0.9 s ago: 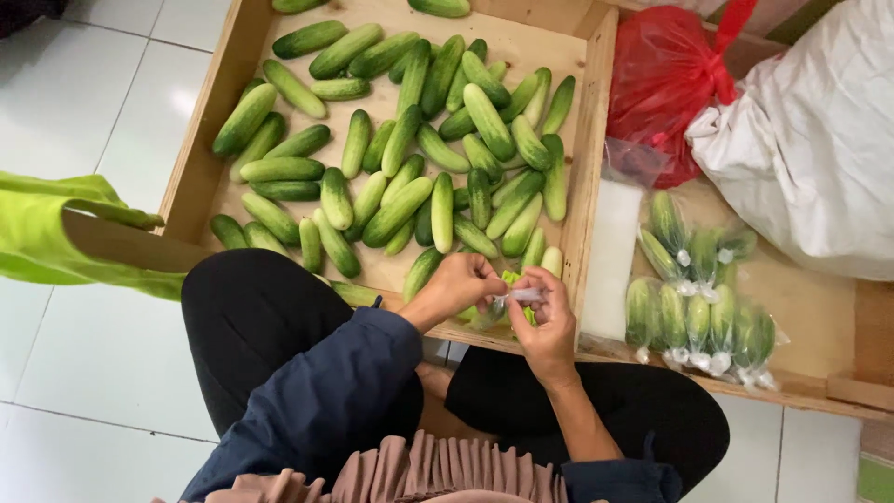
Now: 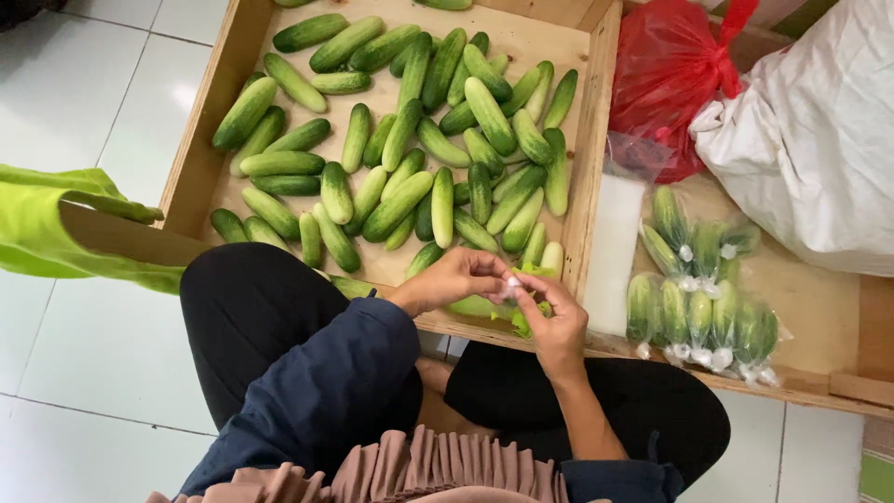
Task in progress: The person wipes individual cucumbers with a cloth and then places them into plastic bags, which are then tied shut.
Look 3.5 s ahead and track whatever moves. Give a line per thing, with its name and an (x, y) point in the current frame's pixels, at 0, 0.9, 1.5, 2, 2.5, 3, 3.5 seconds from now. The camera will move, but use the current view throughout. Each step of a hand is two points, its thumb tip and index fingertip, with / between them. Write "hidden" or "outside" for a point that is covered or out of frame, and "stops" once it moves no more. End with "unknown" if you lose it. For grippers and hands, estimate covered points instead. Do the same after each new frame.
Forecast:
cucumber in a clear plastic bag: (485, 303) (491, 309) (498, 308) (496, 312) (502, 314) (545, 318) (665, 335)
left hand: (511, 287)/(516, 282) (511, 289)/(511, 279) (523, 291)/(524, 276) (513, 289)/(515, 279) (525, 293)/(531, 276) (577, 301)/(585, 272) (661, 343)/(663, 318)
right hand: (516, 291)/(519, 273) (510, 288)/(516, 276) (528, 282)/(529, 276) (521, 288)/(515, 270) (530, 284)/(530, 282) (580, 277)/(576, 271) (739, 325)/(729, 328)

